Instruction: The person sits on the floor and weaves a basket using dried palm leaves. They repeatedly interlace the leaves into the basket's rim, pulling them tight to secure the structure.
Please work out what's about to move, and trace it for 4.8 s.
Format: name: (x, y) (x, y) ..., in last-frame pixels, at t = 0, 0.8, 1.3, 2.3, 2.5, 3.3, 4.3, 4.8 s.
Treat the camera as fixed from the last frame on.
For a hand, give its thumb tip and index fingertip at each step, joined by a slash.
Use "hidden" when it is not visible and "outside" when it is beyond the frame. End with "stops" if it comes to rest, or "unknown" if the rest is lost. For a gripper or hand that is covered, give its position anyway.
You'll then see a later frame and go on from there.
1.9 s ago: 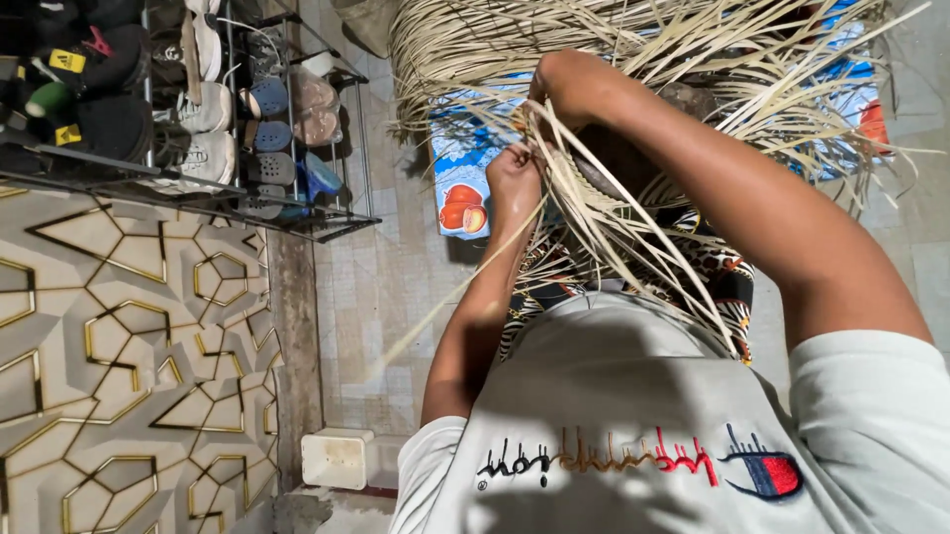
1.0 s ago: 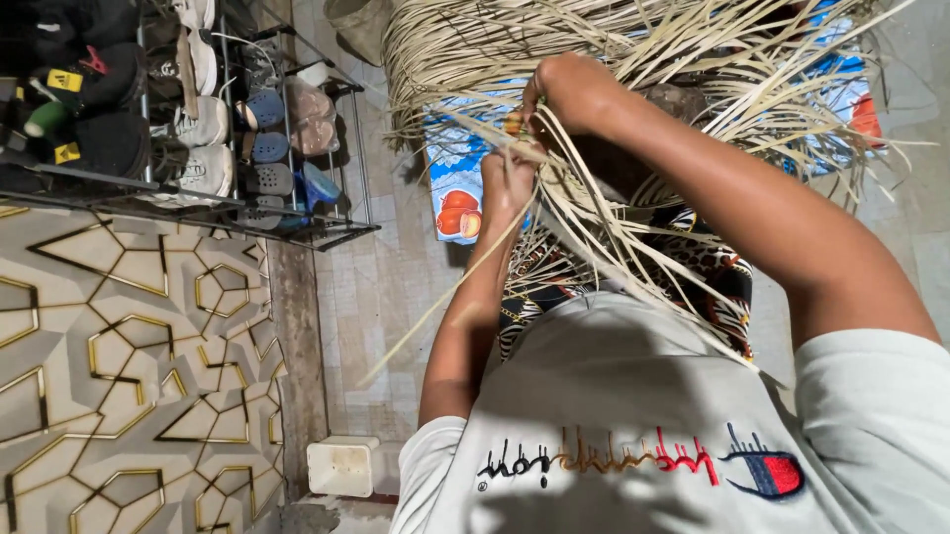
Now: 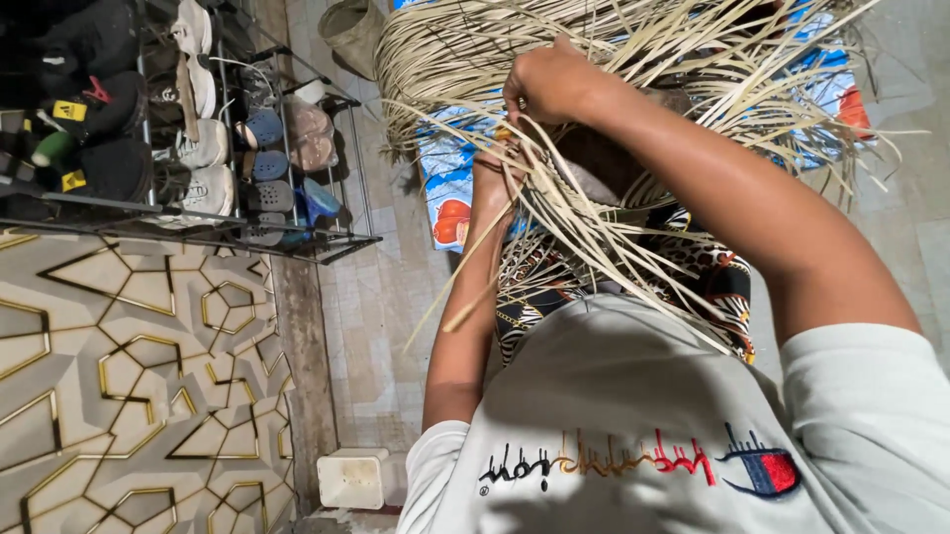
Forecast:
left hand: (527, 137)/(535, 137) (537, 125)/(530, 126) (449, 84)/(459, 98) (532, 134)/(531, 139) (538, 132)/(530, 136) (752, 251)/(777, 235) (721, 179)/(732, 187) (764, 253)/(782, 201)
right hand: (524, 118)/(516, 124) (530, 294)/(539, 250) (650, 275)/(658, 313) (600, 181)/(583, 170) (604, 196)/(583, 175) (825, 281)/(821, 268) (834, 278)/(815, 250) (948, 238)/(928, 228)

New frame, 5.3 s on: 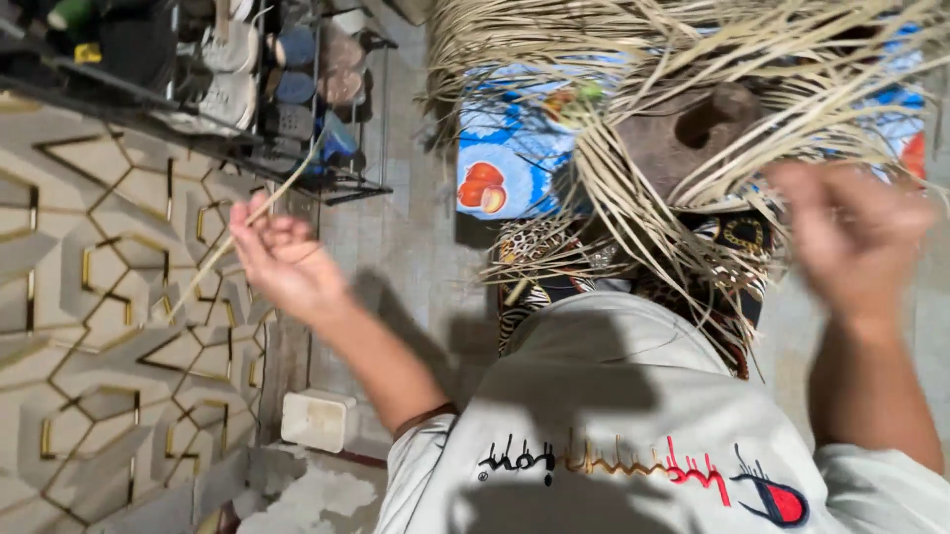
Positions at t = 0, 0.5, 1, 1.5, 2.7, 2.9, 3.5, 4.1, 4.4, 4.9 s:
single dried palm leaf strip: (249, 223) (467, 191) (445, 195) (413, 223) (556, 128) (568, 114) hidden hidden hidden hidden
left hand: (254, 232)/(263, 205) (432, 218)/(441, 207) (421, 217)/(424, 209) (364, 256)/(370, 251) (557, 149)/(565, 131) (568, 138)/(575, 123) (602, 125)/(588, 140) (607, 127)/(602, 122) (613, 122)/(606, 111) (616, 105)/(606, 111)
right hand: (780, 184)/(782, 178) (783, 208)/(774, 212) (798, 226)/(792, 228) (854, 245)/(847, 244) (748, 186)/(748, 176) (690, 103)/(689, 106) (614, 85)/(630, 74) (601, 64)/(609, 73) (601, 104)/(599, 107) (589, 110)/(590, 123)

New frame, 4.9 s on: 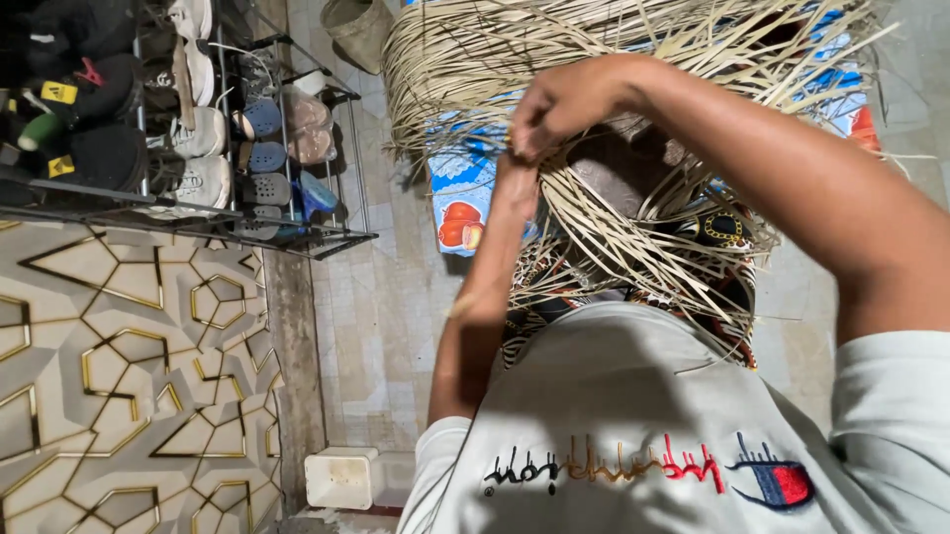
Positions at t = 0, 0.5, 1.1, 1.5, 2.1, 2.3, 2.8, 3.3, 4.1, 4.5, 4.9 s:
left hand: (558, 135)/(551, 141) (555, 143)/(548, 148) (527, 168)/(528, 168) (530, 165)/(534, 163) (527, 164)/(530, 167) (529, 162)/(532, 165) (530, 164)/(530, 158) (530, 167)/(533, 159) (535, 164)/(539, 169) (538, 163)/(543, 164) (533, 159)/(537, 159)
right hand: (529, 153)/(533, 163) (480, 272)/(475, 269) (554, 202)/(539, 201) (584, 193)/(585, 156) (549, 167)/(538, 132) (533, 151)/(528, 149) (525, 152)/(522, 144) (556, 152)/(538, 166) (562, 163)/(546, 168) (510, 122)/(508, 121) (535, 164)/(533, 156)

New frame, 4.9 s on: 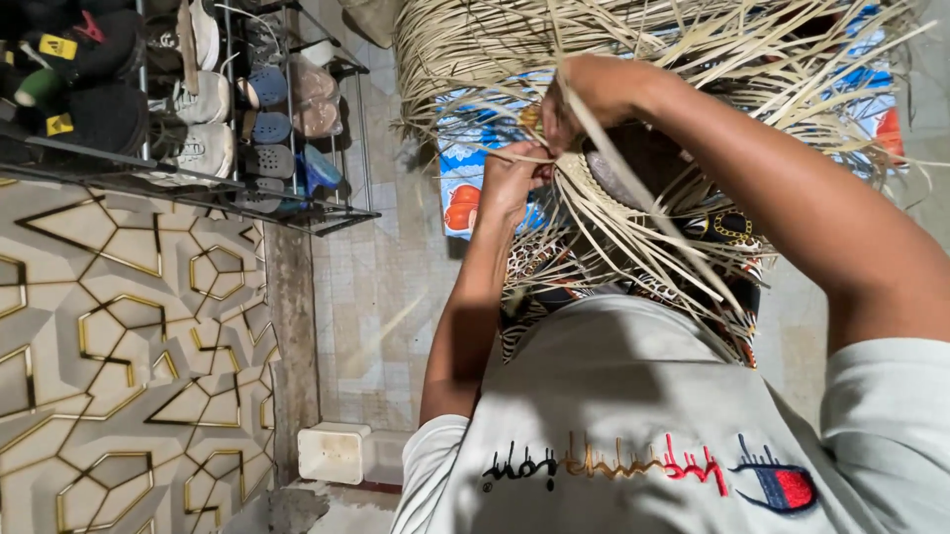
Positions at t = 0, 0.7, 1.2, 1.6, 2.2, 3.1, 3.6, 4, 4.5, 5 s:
left hand: (549, 147)/(553, 147) (558, 141)/(555, 136) (553, 140)/(543, 148) (562, 144)/(540, 162) (562, 142)/(557, 139) (566, 138)/(560, 140) (567, 133)/(556, 127) (566, 131)/(530, 143) (552, 142)/(559, 138) (537, 91)/(531, 110)
right hand: (553, 153)/(551, 144) (540, 123)/(545, 107) (565, 144)/(560, 130) (559, 130)/(552, 130) (548, 133)/(549, 124) (561, 107)/(557, 110) (554, 124)/(564, 112) (549, 104)/(560, 100) (541, 135)/(538, 150) (609, 310)/(579, 289)

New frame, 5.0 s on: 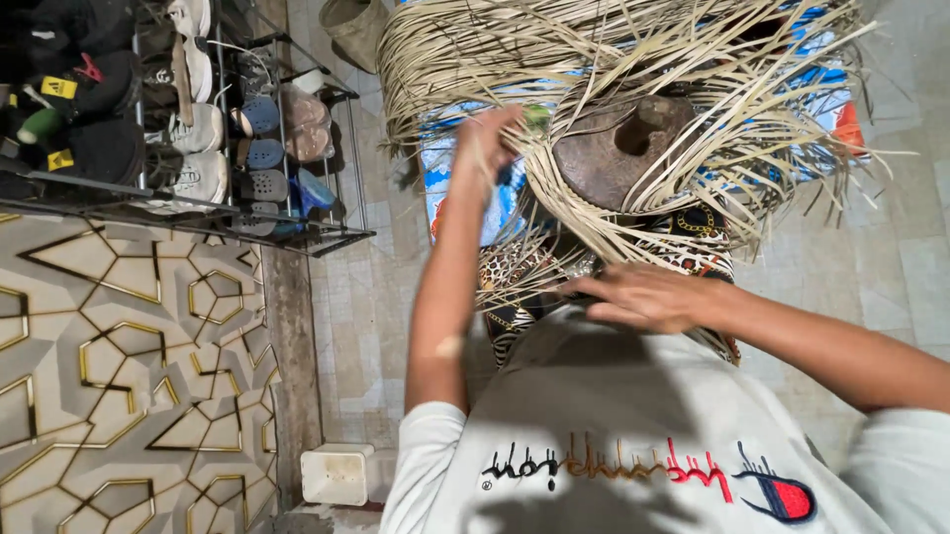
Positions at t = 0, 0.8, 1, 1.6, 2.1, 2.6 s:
left hand: (513, 104)/(510, 122) (543, 128)/(540, 142) (545, 131)/(540, 148) (543, 141)/(537, 133) stops
right hand: (591, 309)/(563, 290) (588, 141)/(585, 120) (570, 124)/(585, 115) (504, 48)/(500, 52) (531, 127)/(534, 125) (541, 132)/(539, 129)

